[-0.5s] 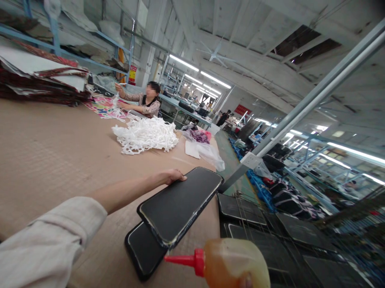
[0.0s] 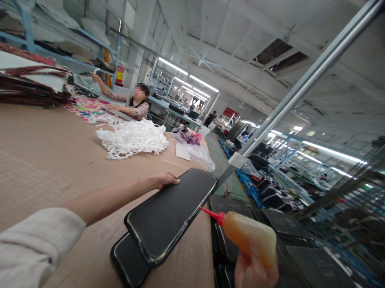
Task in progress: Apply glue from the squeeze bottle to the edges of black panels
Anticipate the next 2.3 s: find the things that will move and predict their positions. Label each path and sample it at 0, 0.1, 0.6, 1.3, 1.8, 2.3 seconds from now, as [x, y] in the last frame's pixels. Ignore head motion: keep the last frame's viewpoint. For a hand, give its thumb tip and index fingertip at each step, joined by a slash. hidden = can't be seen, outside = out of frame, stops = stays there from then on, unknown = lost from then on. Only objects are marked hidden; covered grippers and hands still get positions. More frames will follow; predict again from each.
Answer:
glue squeeze bottle with red nozzle: [247, 236] [242, 236] [247, 243] [229, 220] [238, 220] [240, 216]
black rounded panel: [172, 214] [171, 214] [167, 214] [166, 222] [170, 225] [172, 223]
left hand: [183, 185]/[180, 187] [183, 185]/[180, 187] [180, 185]/[177, 187] [179, 192]/[182, 193] [179, 197]/[188, 196] [182, 197]/[192, 196]
right hand: [253, 239]/[262, 234] [248, 238]/[256, 236] [255, 247]/[256, 241] [240, 221]/[242, 219] [245, 225]/[250, 223] [245, 222]/[249, 219]

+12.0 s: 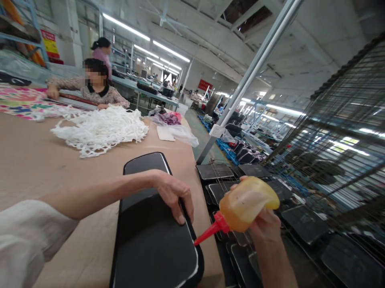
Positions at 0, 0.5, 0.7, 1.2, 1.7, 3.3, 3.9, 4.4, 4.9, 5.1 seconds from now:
glue squeeze bottle with red nozzle: [245, 205] [247, 208] [247, 206] [250, 212] [253, 210] [242, 221] [246, 224] [247, 219] [242, 211] [239, 210]
black rounded panel: [154, 236] [150, 242] [151, 242] [146, 231] [144, 217] [135, 209] [132, 204] [135, 213] [140, 215] [139, 215]
left hand: [183, 226]/[192, 234] [181, 234]/[189, 240] [181, 232]/[189, 239] [177, 225]/[183, 226] [177, 198]/[176, 200] [170, 186]/[167, 190] [168, 177]/[169, 183] [170, 174]/[171, 180] stops
right hand: [259, 206]/[246, 179] [262, 211]/[247, 179] [261, 209]/[248, 179] [264, 215]/[254, 184] [262, 216]/[270, 201] [248, 229]/[253, 214] [247, 233]/[249, 224] [247, 223]/[260, 218] [243, 215]/[255, 207] [242, 212]/[251, 206]

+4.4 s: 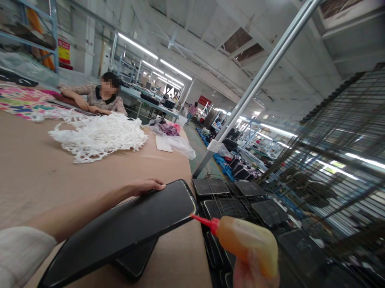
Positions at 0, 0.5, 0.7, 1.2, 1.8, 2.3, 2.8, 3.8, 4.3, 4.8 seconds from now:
glue squeeze bottle with red nozzle: [245, 242] [240, 233] [237, 232] [232, 231] [229, 231] [233, 233] [235, 236] [231, 237] [228, 235] [224, 235]
black rounded panel: [128, 229] [133, 232] [132, 232] [131, 236] [136, 234] [147, 229] [154, 228] [159, 220] [157, 217] [156, 212]
left hand: [169, 188]/[168, 194] [169, 188]/[168, 193] [168, 188]/[167, 194] [167, 188]/[167, 195] [169, 186]/[169, 193] [175, 184]/[174, 191] [179, 181]/[177, 188] [174, 178]/[175, 184] [171, 177]/[173, 182] [168, 176]/[168, 181]
right hand: [246, 248]/[259, 242] [242, 237]/[254, 229] [240, 235]/[249, 228] [230, 235]/[240, 230] [225, 235]/[235, 233] [241, 235]/[246, 230] [233, 244]/[238, 236] [231, 243]/[245, 233] [224, 241]/[232, 240] [225, 241]/[227, 231]

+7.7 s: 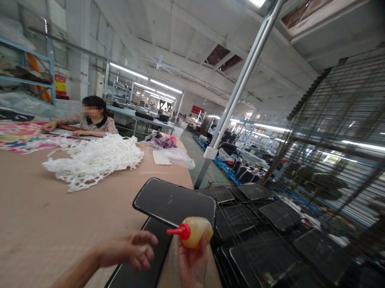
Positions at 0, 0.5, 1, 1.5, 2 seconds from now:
glue squeeze bottle with red nozzle: [195, 232] [187, 248] [230, 254] [245, 222] [244, 225]
black rounded panel: [174, 206] [166, 217] [146, 215] [137, 234] [137, 236]
left hand: [147, 247]/[156, 241] [180, 202]/[186, 189] [165, 198]/[169, 198] [157, 212]/[167, 211] [156, 210]/[162, 211]
right hand: [205, 233]/[199, 224] [199, 250]/[189, 243] [243, 256]/[230, 245] [252, 222]/[256, 211] [249, 226]/[256, 213]

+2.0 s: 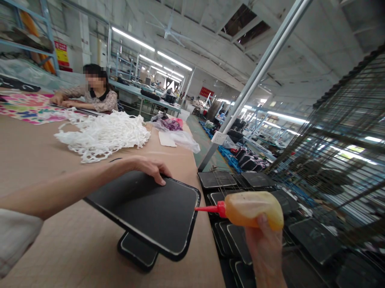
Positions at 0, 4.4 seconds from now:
left hand: [165, 189]/[170, 189] [165, 179]/[164, 186]

